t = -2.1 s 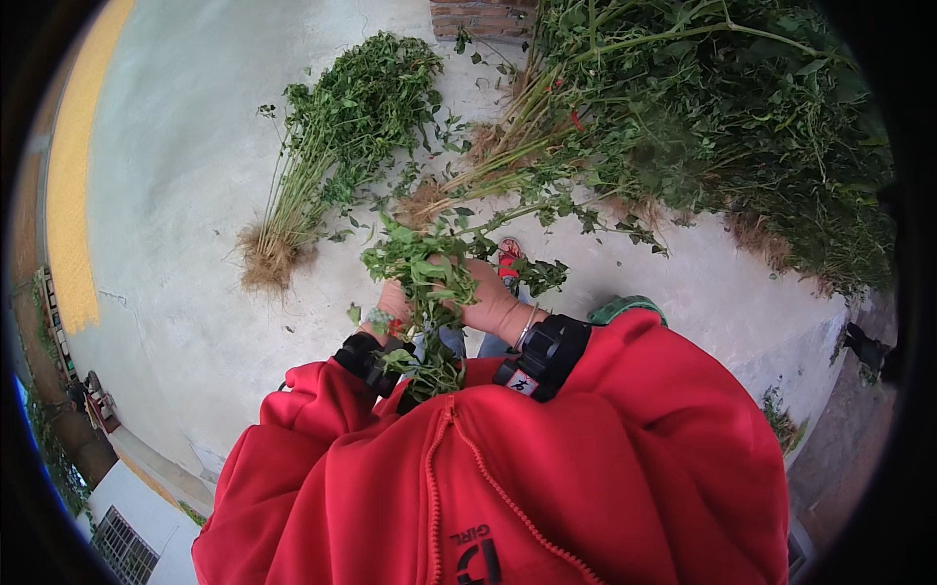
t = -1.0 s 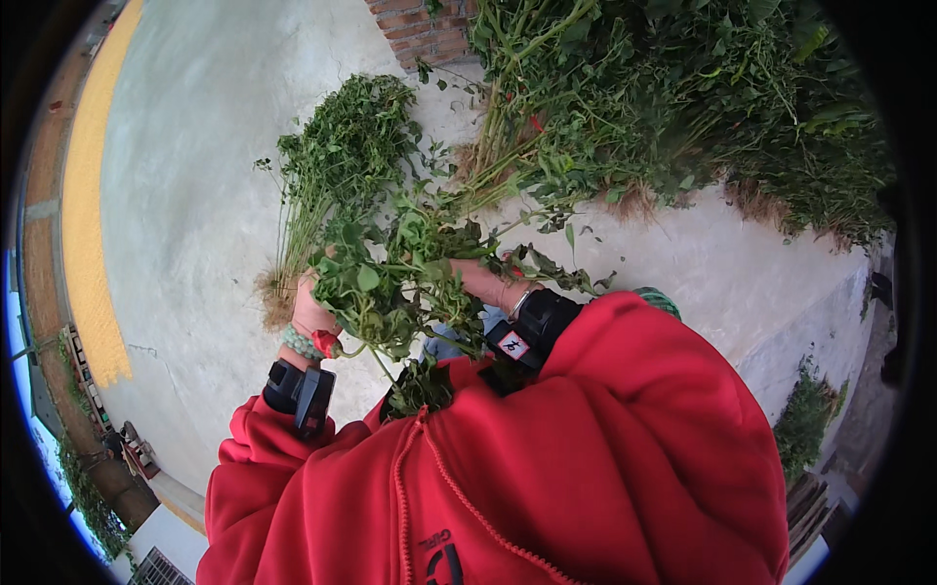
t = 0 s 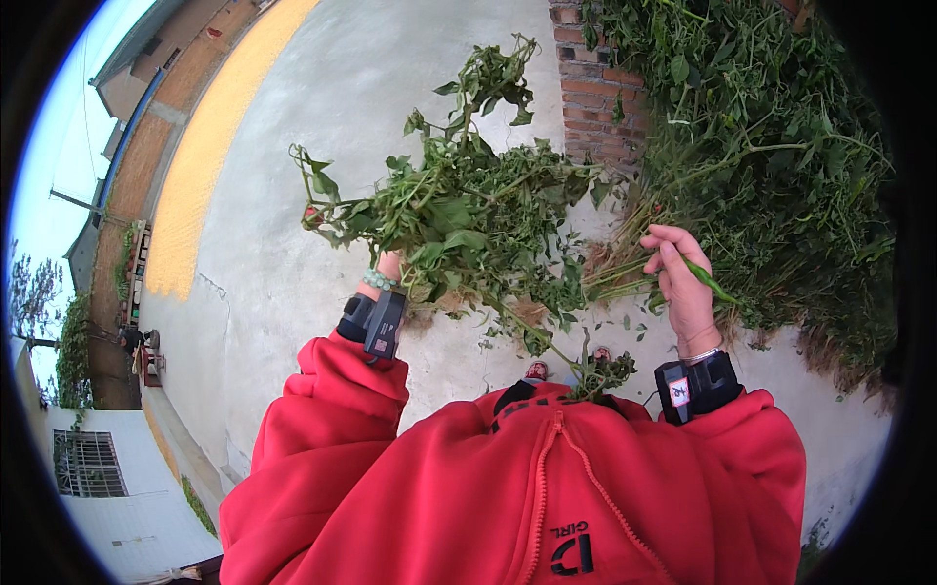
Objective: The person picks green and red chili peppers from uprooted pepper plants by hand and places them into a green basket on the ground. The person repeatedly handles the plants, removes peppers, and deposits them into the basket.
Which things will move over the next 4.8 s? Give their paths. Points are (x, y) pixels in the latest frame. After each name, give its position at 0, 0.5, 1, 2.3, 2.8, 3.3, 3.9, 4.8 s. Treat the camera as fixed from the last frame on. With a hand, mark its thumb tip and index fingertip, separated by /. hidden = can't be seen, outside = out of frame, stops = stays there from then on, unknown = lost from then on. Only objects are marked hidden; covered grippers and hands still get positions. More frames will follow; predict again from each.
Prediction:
uprooted pepper plant with a round red pepper: (439, 219) (283, 209) (279, 215) (329, 227) (391, 197) (484, 199) (367, 197) (532, 222)
handful of green chili peppers: (706, 279) (708, 342) (669, 315) (697, 238) (633, 216) (697, 223) (740, 229) (661, 502)
left hand: (397, 212)/(417, 194) (288, 210)/(316, 208) (297, 219)/(337, 201) (323, 236)/(350, 217) (372, 222)/(404, 209) (456, 234)/(466, 201) (347, 215)/(359, 200) (495, 249)/(497, 248)
right hand: (664, 241)/(652, 227) (692, 308)/(685, 298) (632, 301)/(624, 282) (660, 195)/(656, 201) (602, 183)/(586, 185) (515, 193)/(501, 166) (732, 192)/(740, 195) (674, 490)/(674, 491)

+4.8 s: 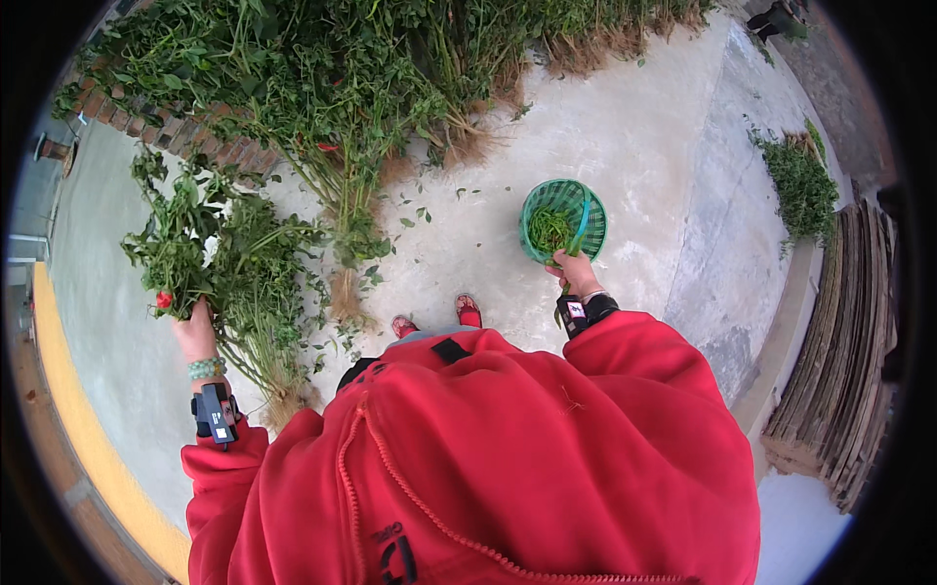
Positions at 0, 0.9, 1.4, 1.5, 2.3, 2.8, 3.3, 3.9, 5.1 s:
uprooted pepper plant with a round red pepper: (198, 256) (161, 308) (165, 346) (170, 339) (216, 378) (219, 356) (215, 306) (232, 295) (78, 384)
handful of green chili peppers: hidden hidden (316, 296) (312, 295) (405, 179) (334, 216) (335, 225) (274, 256) (334, 194)
left hand: (198, 294)/(201, 292) (174, 356)/(175, 351) (170, 381)/(170, 376) (178, 379)/(173, 372) (207, 423)/(203, 420) (221, 397)/(210, 402) (233, 341)/(201, 348) (230, 342)/(224, 340) (89, 388)/(93, 385)
right hand: (557, 255)/(561, 255) (338, 268)/(333, 225) (292, 275)/(288, 290) (292, 271)/(286, 291) (426, 182)/(392, 155) (336, 227)/(306, 198) (327, 237)/(322, 220) (275, 286)/(265, 271) (312, 195)/(311, 181)

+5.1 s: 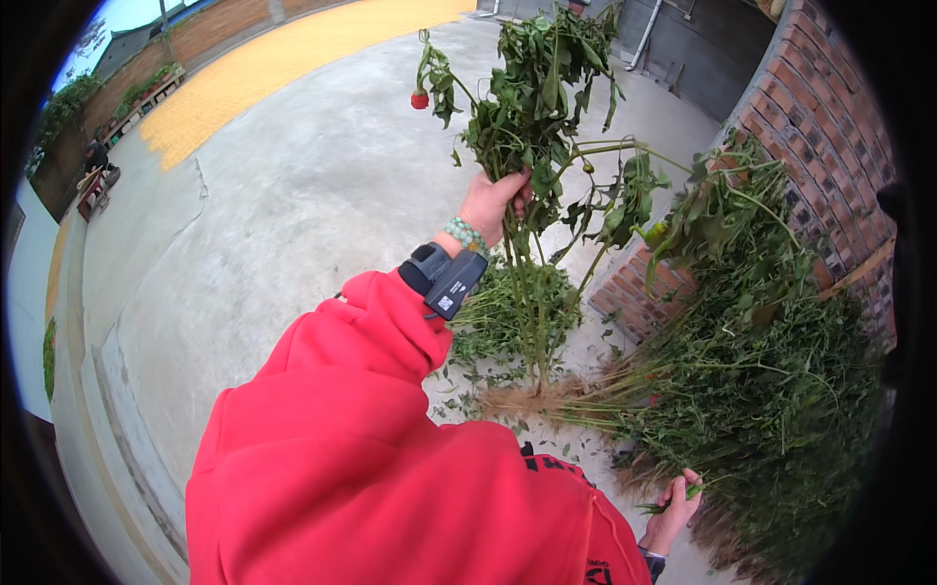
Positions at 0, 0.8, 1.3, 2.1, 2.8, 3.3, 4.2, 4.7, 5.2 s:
uprooted pepper plant with a round red pepper: (530, 146) (403, 115) (381, 133) (408, 149) (364, 195) (384, 170) (431, 138) (495, 139) (481, 158)
handful of green chili peppers: (682, 494) (670, 491) (664, 502) (658, 505) (606, 253) (764, 316) (669, 524) (663, 533) (651, 534)
left hand: (525, 169)/(525, 178) (388, 94)/(410, 104) (363, 111)/(430, 109) (407, 141)/(448, 151) (469, 249)/(490, 250) (432, 154)/(455, 161) (437, 137)/(480, 132) (500, 187)/(505, 186) (480, 185)/(478, 182)
right hand: (683, 478)/(689, 472) (670, 476)/(675, 471) (665, 484)/(670, 481) (663, 488)/(668, 484) (582, 270)/(582, 250) (751, 309)/(747, 305) (683, 507)/(681, 506) (684, 517)/(678, 518) (661, 518)/(664, 517)

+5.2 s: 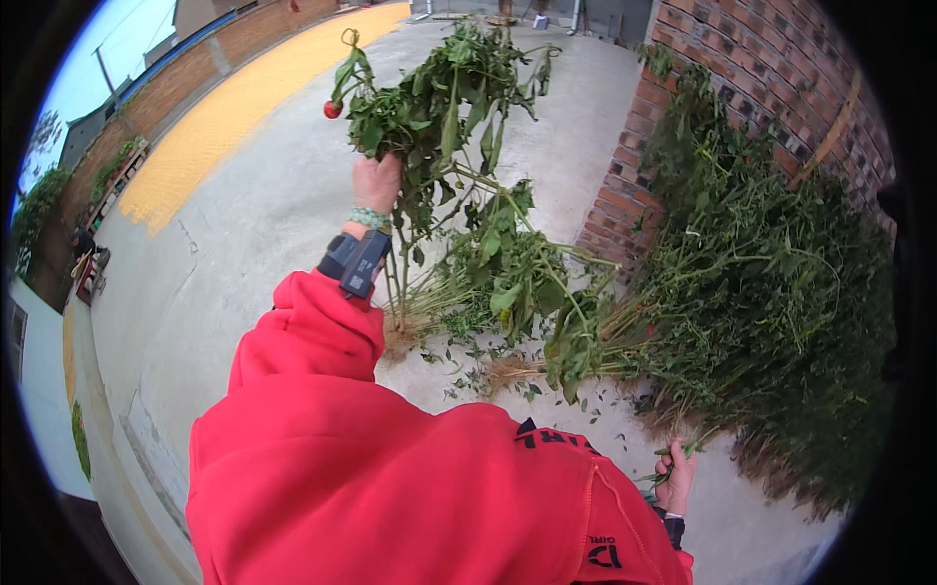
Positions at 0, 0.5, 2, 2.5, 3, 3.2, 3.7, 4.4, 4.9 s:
uprooted pepper plant with a round red pepper: (425, 146) (476, 282) stops
handful of green chili peppers: (671, 462) (623, 533) hidden hidden hidden hidden hidden hidden hidden
uprooted pepper plant with a long orange-red pepper: (630, 358) (630, 358) (644, 349) (644, 350) (661, 356) (671, 359) (670, 384) (609, 366) (564, 353)
handful of green chili peppers: hidden hidden hidden hidden hidden hidden hidden (708, 385) (765, 413)
left hand: (393, 155)/(394, 154) (517, 296)/(514, 278) (605, 380)/(609, 342) (605, 369)/(603, 355) (580, 381)/(585, 368) (575, 394)/(584, 378) (556, 418)/(559, 399) (483, 391)/(489, 372) (452, 384)/(453, 367)
right hand: (677, 442)/(680, 441) (641, 518)/(639, 519) outside outside (600, 556)/(600, 552) (630, 534)/(628, 532) (749, 475)/(749, 469) (700, 399)/(719, 376) (753, 418)/(766, 404)

